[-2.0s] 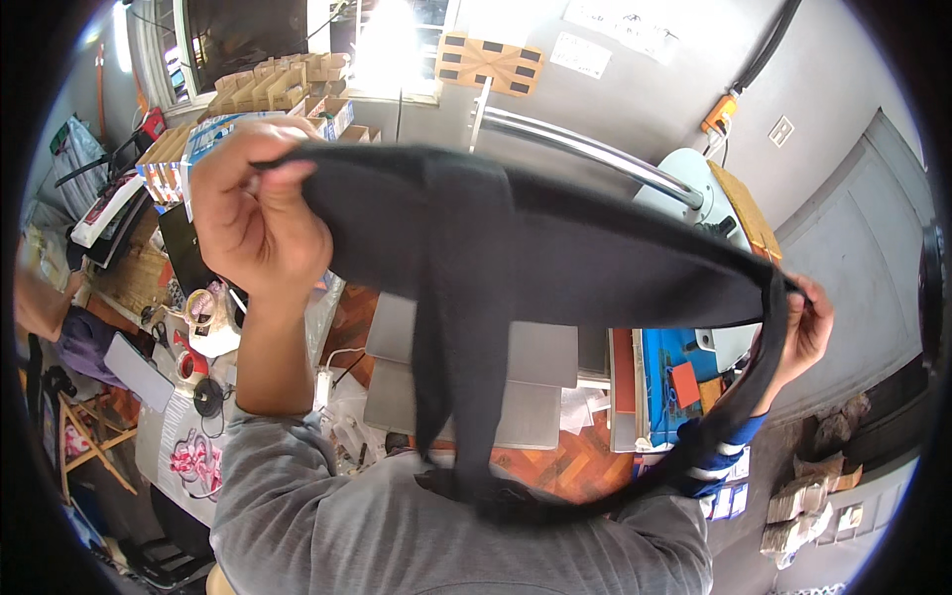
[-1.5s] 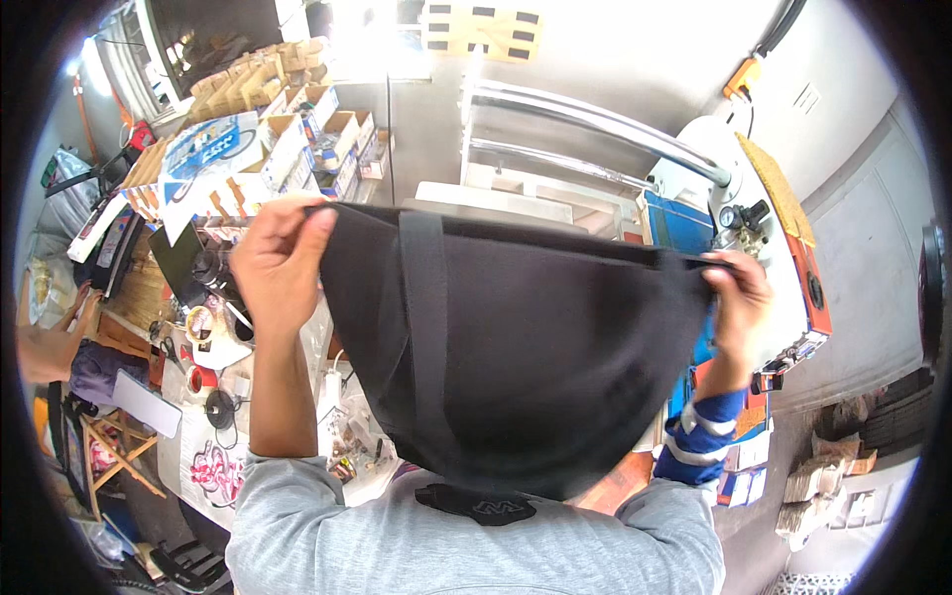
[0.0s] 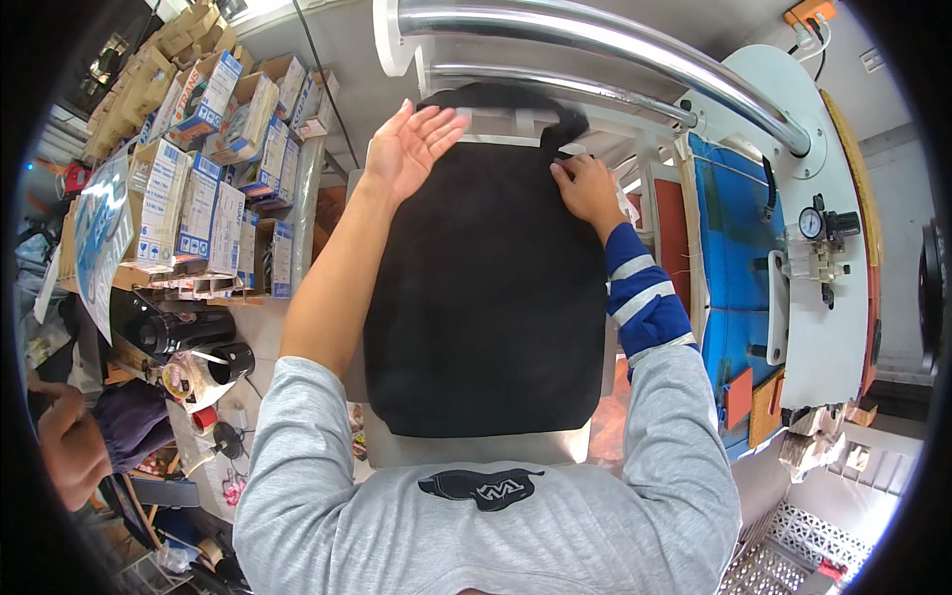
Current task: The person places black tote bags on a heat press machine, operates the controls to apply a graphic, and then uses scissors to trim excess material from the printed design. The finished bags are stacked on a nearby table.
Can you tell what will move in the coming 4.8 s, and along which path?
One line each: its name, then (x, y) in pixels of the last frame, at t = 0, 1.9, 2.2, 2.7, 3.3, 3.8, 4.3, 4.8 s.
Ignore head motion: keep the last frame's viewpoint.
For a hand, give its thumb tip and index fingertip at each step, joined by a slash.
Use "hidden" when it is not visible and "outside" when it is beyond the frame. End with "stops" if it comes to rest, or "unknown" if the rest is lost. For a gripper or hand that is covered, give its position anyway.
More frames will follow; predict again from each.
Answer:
black tote bag: (485, 283) (483, 302) (489, 292) (487, 301) (482, 289) (483, 307) (486, 304) (487, 294)
left hand: (418, 108)/(445, 113) (377, 369)/(365, 351) (417, 307)/(420, 291) (360, 311)/(362, 299) (418, 373)/(419, 365) (379, 367)/(359, 357) stops
right hand: (558, 177)/(563, 168) (593, 350)/(607, 340) (594, 345)/(605, 346) (589, 350)/(601, 343) (587, 349)/(601, 340) (595, 348)/(601, 333) (600, 343)/(602, 331) (587, 318)/(602, 310)

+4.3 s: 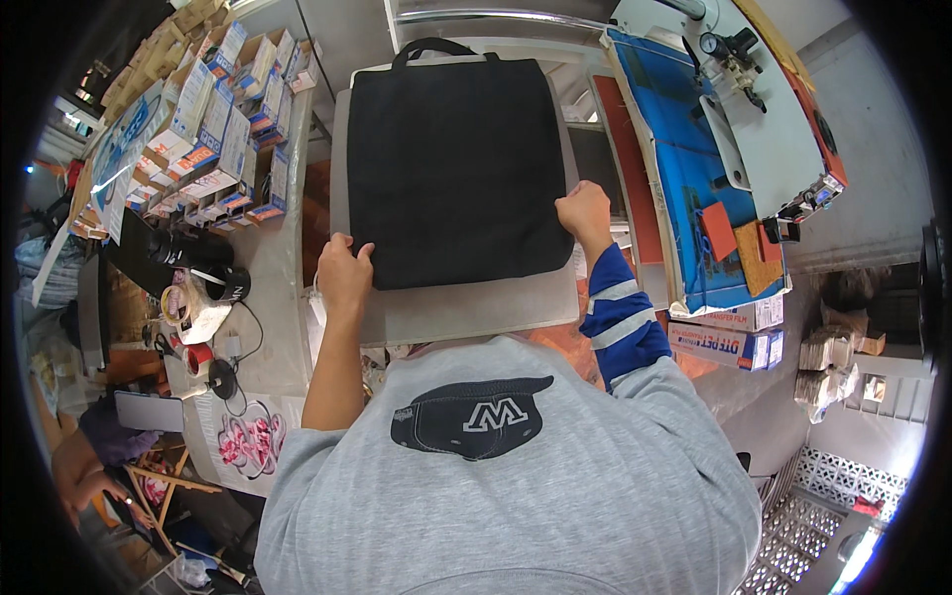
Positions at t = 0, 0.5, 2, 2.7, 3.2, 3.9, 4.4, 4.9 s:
left hand: (369, 245)/(347, 243) (368, 246)/(347, 242) (368, 254)/(345, 247) (369, 256)/(344, 247) (364, 250)/(342, 247) (357, 203)/(344, 209) (350, 230)/(345, 234) (358, 236)/(351, 241)
right hand: (569, 203)/(570, 196) (555, 191)/(569, 186) (553, 141)/(556, 144) (550, 125)/(557, 127) (546, 111)/(553, 115) (556, 178)/(568, 183) (562, 210)/(571, 215) (570, 210)/(582, 213)

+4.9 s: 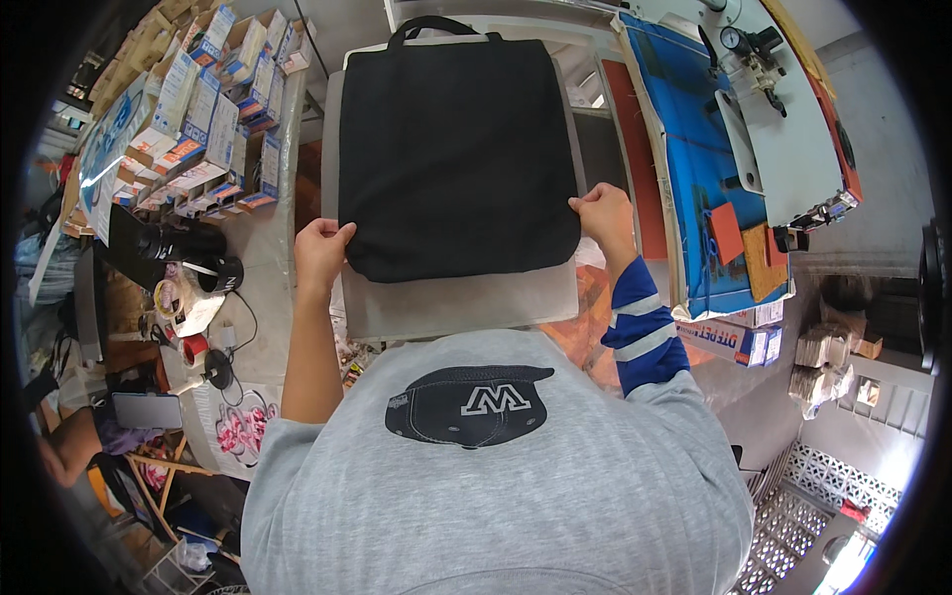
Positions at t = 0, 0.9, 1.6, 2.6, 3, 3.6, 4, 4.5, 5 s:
left hand: (351, 224)/(344, 229) (356, 229)/(344, 238) (347, 238)/(341, 242) (352, 193)/(337, 197) (351, 191)/(338, 194) (349, 178)/(338, 181) (346, 163)/(338, 164) (345, 153)/(335, 156) (347, 150)/(333, 140)
right hand: (572, 201)/(585, 203) (559, 207)/(575, 208) (571, 208)/(582, 212) (564, 166)/(575, 166) (567, 163)/(576, 162) (564, 156)/(570, 152) (566, 139)/(572, 134) (560, 133)/(572, 131) (559, 130)/(574, 122)

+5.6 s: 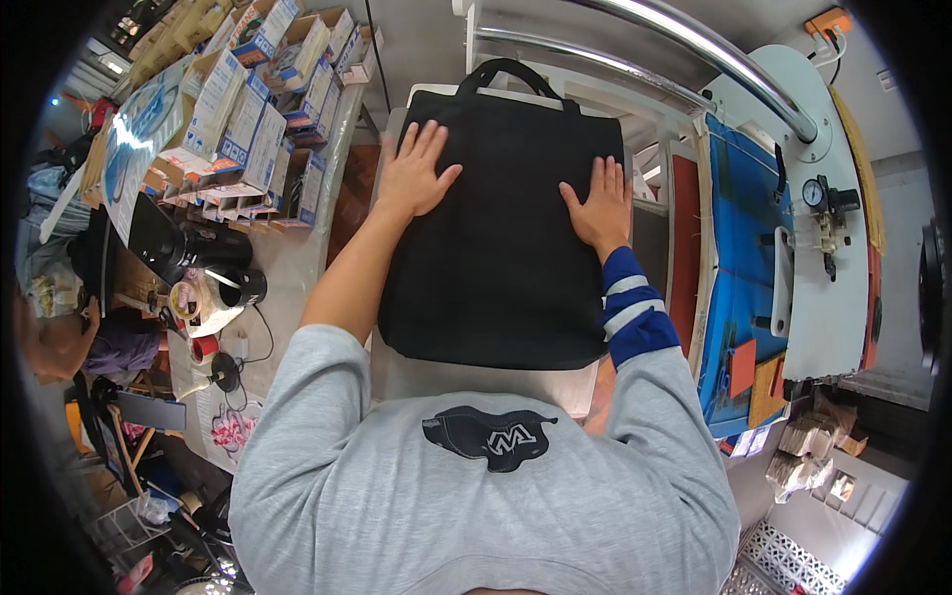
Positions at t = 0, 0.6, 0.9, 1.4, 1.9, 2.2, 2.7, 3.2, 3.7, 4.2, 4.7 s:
black tote bag: (500, 226) (505, 229) (508, 228) (505, 245) (505, 245) (505, 245) (505, 245) (505, 245) hidden hidden hidden
sliding heat press head: (784, 280) (784, 280) (784, 280) (784, 280) (784, 280) (779, 267) (763, 265) (623, 283) (521, 277) (512, 279) (532, 232)
left hand: (450, 164)/(441, 130) (472, 140)/(456, 106) (483, 170)/(469, 133) (413, 303)/(395, 258) (479, 375)/(483, 361) (478, 369)/(484, 357) (448, 394)/(448, 390) (366, 386)/(364, 381) (382, 421)/(380, 413) (436, 477)/(439, 458) (495, 594)/(527, 560)
right hand: (564, 187)/(601, 159) (557, 151)/(593, 129) (549, 173)/(585, 146) (578, 304)/(609, 269) (798, 366)/(799, 364) (794, 356)/(794, 358) (771, 377)/(771, 374) (611, 427)/(734, 457) (492, 408)/(604, 444) (494, 435)/(579, 437) (493, 429)/(517, 415)

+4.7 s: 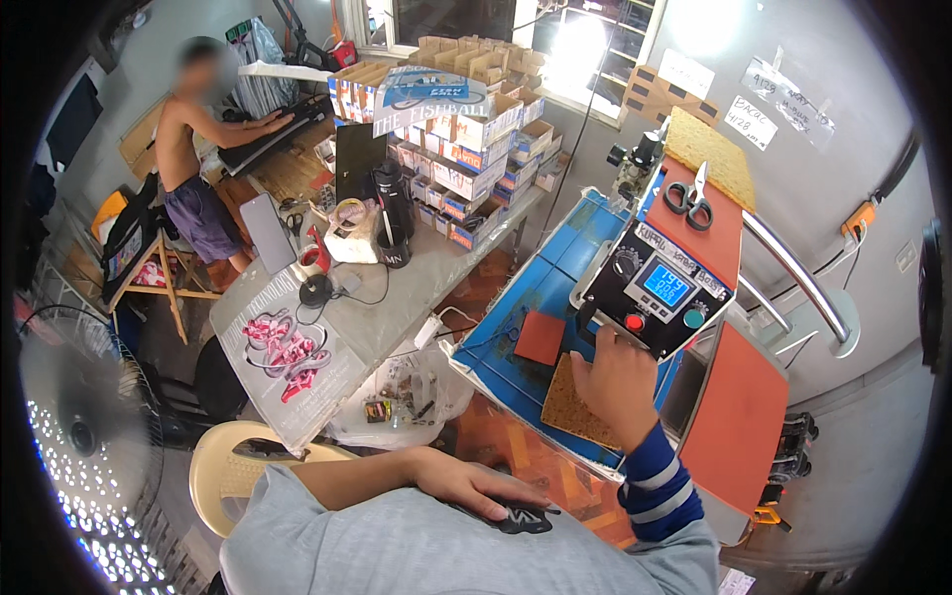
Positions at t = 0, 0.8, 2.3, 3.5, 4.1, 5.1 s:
sliding heat press head: (632, 275) (631, 275) (609, 279) (616, 288) (614, 287) (628, 286)
left hand: (505, 521)/(543, 509) (639, 474)/(663, 450) (632, 440)/(642, 417) (448, 254)/(453, 254) (413, 349)/(412, 330) (415, 353)/(414, 327)
right hand: (580, 356)/(603, 345) (581, 335)/(599, 334) (554, 312)/(555, 310) (584, 341)/(605, 338) (592, 347)/(614, 354) (578, 324)/(598, 348)

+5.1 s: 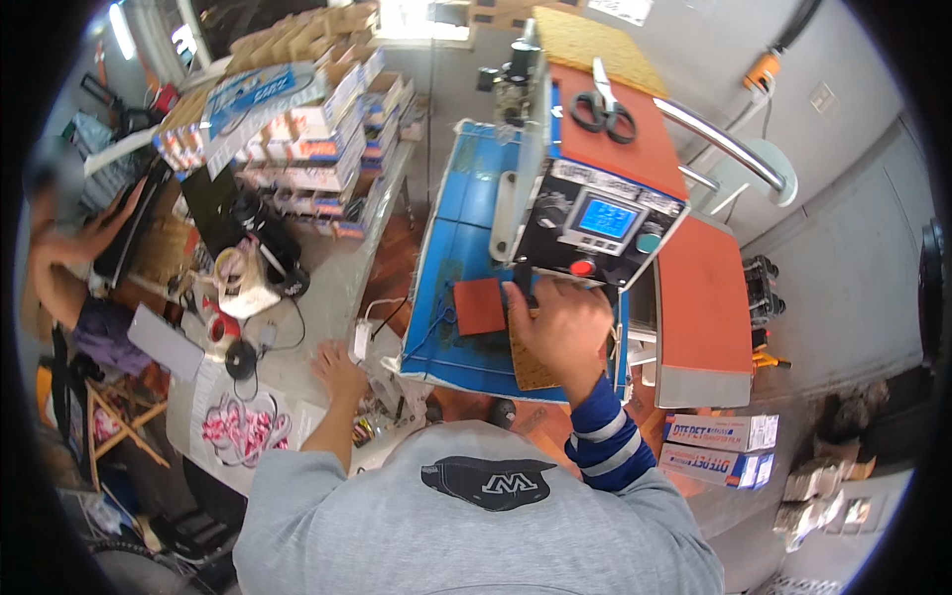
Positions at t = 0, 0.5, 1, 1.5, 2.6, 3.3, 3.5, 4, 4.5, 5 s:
sliding heat press head: (550, 223) (560, 212) (559, 201) (577, 208) (727, 261) stops
fishball graphic transfer sheet: (260, 101) (260, 101) (260, 101) (260, 101) (425, 244) (505, 199) (513, 234) (520, 240) stops
left hand: (362, 367)/(348, 342) (408, 413)/(408, 413) (408, 399)/(407, 392) (314, 253)/(322, 249) (310, 183)/(328, 169) (451, 229)/(460, 221) (464, 278)/(463, 278) (459, 298)/(457, 274) (461, 323)/(464, 294) (459, 323)/(462, 293)
right hand: (514, 287)/(544, 302) (507, 299)/(533, 297) (503, 297)/(535, 306) (569, 316)/(596, 329) (754, 317)/(760, 322) (595, 224)/(566, 236) (564, 274)/(564, 276) (569, 311)/(582, 296) (559, 334)/(570, 312) (559, 335)/(571, 311)

